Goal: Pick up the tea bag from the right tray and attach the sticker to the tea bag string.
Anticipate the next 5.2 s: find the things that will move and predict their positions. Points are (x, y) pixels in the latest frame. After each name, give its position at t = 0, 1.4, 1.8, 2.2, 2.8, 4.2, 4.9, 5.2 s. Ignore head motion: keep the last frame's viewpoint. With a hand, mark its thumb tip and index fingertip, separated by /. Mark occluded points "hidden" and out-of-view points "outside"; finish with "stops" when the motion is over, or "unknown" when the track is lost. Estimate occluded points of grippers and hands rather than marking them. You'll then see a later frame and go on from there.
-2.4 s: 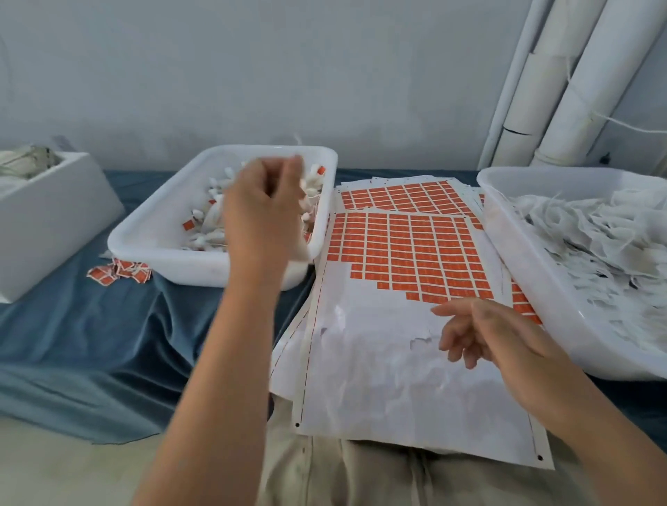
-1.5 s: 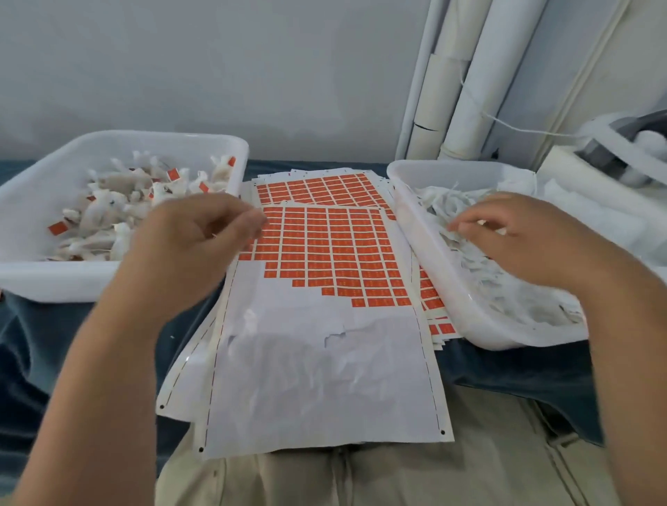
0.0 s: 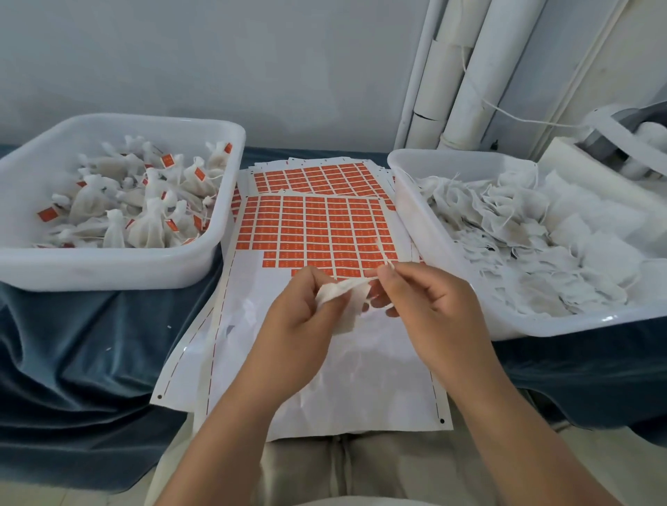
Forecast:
white tea bag: (346, 300) (372, 329) (369, 318) (347, 318) (363, 332) (328, 344) (321, 344) (318, 339)
left hand: (343, 287)/(344, 296) (383, 331)/(395, 351) (383, 309)/(407, 308) (350, 282)/(373, 274) (368, 335)/(378, 362) (347, 307)/(361, 341) (347, 304)/(342, 339) (337, 296)/(341, 333)
right hand: (386, 267)/(369, 279) (432, 245)/(411, 257) (398, 259)/(376, 268) (359, 287)/(349, 284) (356, 312)/(356, 314) (371, 307)/(360, 322) (358, 307)/(360, 306) (365, 304)/(358, 301)

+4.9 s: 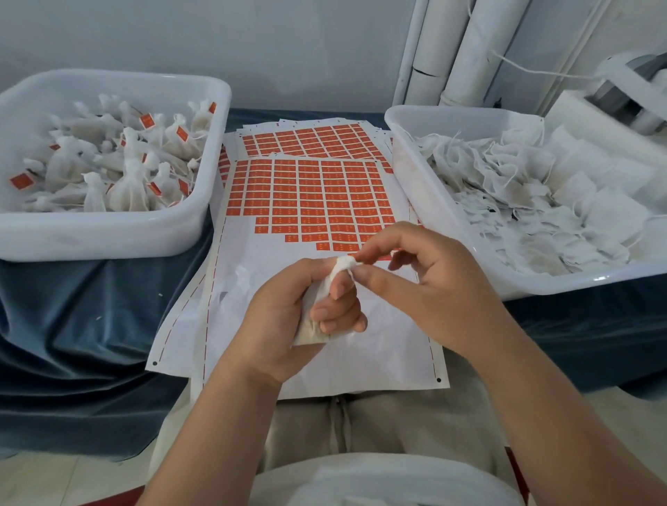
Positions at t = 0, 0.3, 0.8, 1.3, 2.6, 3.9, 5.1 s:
white tea bag: (316, 306) (313, 301) (343, 275) (331, 278) hidden hidden hidden
sheet of orange stickers: (315, 267) (315, 267) (315, 267) (315, 267) (315, 267) (355, 281) (321, 262)
left hand: (342, 265)/(338, 299) (332, 257)/(336, 293) (341, 246)/(367, 288) (357, 250)/(370, 247) (352, 294)/(340, 271) (322, 282)/(333, 258) (337, 257)/(329, 287)
right hand: (354, 267)/(356, 266) (361, 264)/(354, 262) (371, 273)/(372, 292) (385, 263)/(368, 277) (386, 233)/(379, 242) (391, 235)/(376, 232) (350, 256)/(355, 263)

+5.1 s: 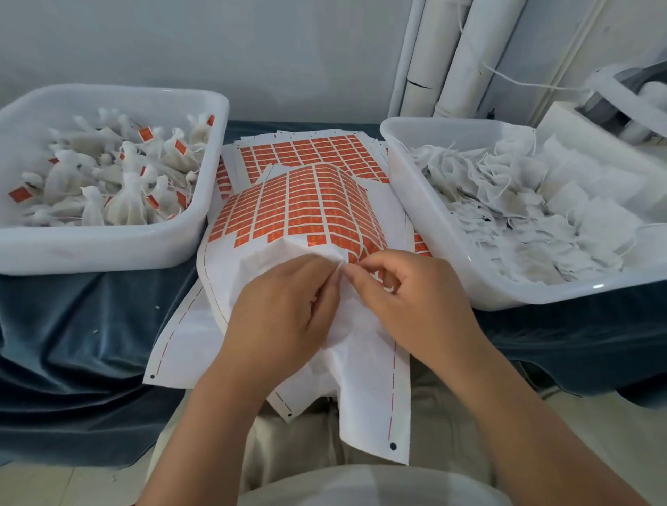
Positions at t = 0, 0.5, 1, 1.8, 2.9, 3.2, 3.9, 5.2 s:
sheet of orange stickers: (318, 273) (323, 273) (350, 276) (335, 278) (328, 291) (327, 291) (331, 290) hidden
left hand: (333, 269)/(326, 298) (347, 286)/(333, 309) (342, 276)/(336, 311) (338, 280)/(363, 277) (338, 262)/(358, 274) (347, 268)/(363, 290) (353, 282)/(358, 294) unknown
right hand: (347, 268)/(352, 274) (354, 277)/(358, 293) (352, 268)/(353, 292) (356, 268)/(368, 289) (351, 276)/(361, 290) (366, 273)/(397, 302) (372, 277)/(389, 297) unknown

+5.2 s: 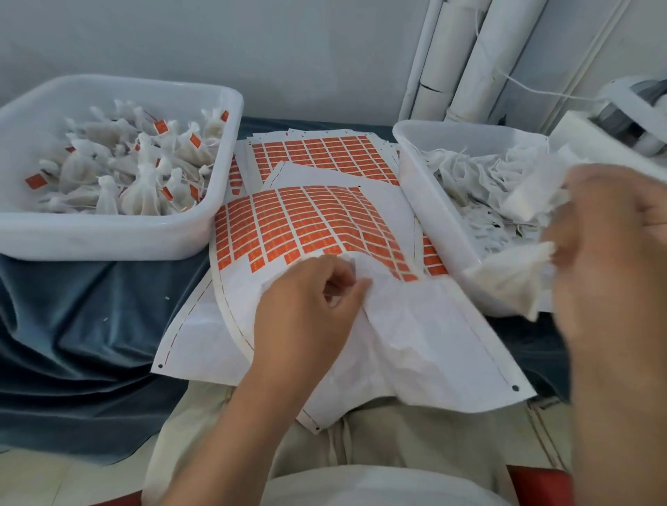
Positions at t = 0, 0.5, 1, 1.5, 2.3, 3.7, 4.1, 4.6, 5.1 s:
white tea bag: hidden hidden (382, 318) (366, 338) (326, 364) hidden (316, 364) (315, 336) (305, 340)
small orange sticker with white back: hidden hidden (350, 237) (371, 274) (356, 269) (354, 273) (358, 283) (363, 282) (360, 277)

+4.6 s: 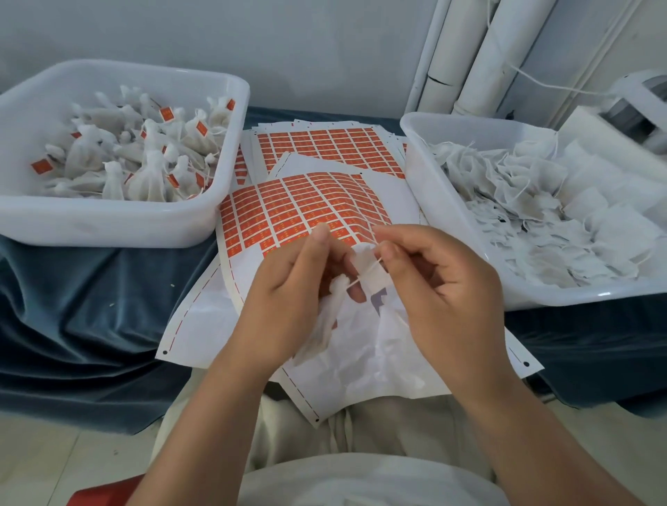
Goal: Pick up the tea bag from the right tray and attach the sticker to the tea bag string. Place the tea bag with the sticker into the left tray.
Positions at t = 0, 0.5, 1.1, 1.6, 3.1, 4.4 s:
white tea bag: (321, 323) (311, 327) (309, 340) (319, 332) hidden hidden
small orange sticker with white back: (370, 271) (367, 267) (380, 284) (366, 255) hidden hidden
left hand: (324, 226)/(366, 275) (351, 242)/(358, 265) (375, 272)/(378, 284) (357, 248)/(371, 261) (192, 76)/(201, 91) (380, 260)/(390, 269)
right hand: (392, 245)/(380, 227) (389, 244)/(379, 212) (384, 244)/(373, 211) (370, 257)/(366, 274) (497, 192)/(484, 224) (548, 162)/(554, 124)

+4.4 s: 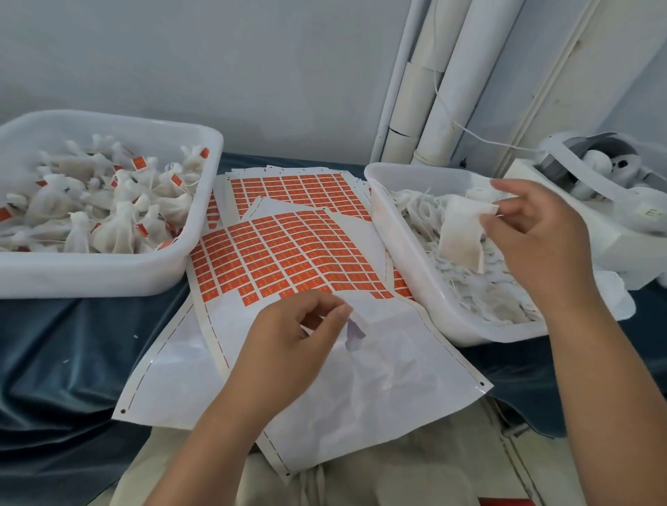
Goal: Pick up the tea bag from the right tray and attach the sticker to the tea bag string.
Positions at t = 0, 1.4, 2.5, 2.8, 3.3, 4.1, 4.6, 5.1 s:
white tea bag: (464, 233) (307, 321) (351, 335) (348, 332) (347, 340) (347, 328) (319, 323) (344, 355)
left hand: (345, 306)/(355, 315) (313, 279)/(346, 283) (348, 314)/(363, 345) (344, 313)/(362, 341) (354, 332)/(370, 356) (356, 313)/(376, 312) (329, 294)/(349, 295) (353, 348)/(345, 374)
right hand: (488, 215)/(489, 183) (344, 297)/(334, 290) (393, 271)/(410, 298) (394, 268)/(404, 288) (398, 264)/(392, 284) (354, 294)/(350, 295) (345, 320)/(348, 332) (337, 337)/(340, 338)

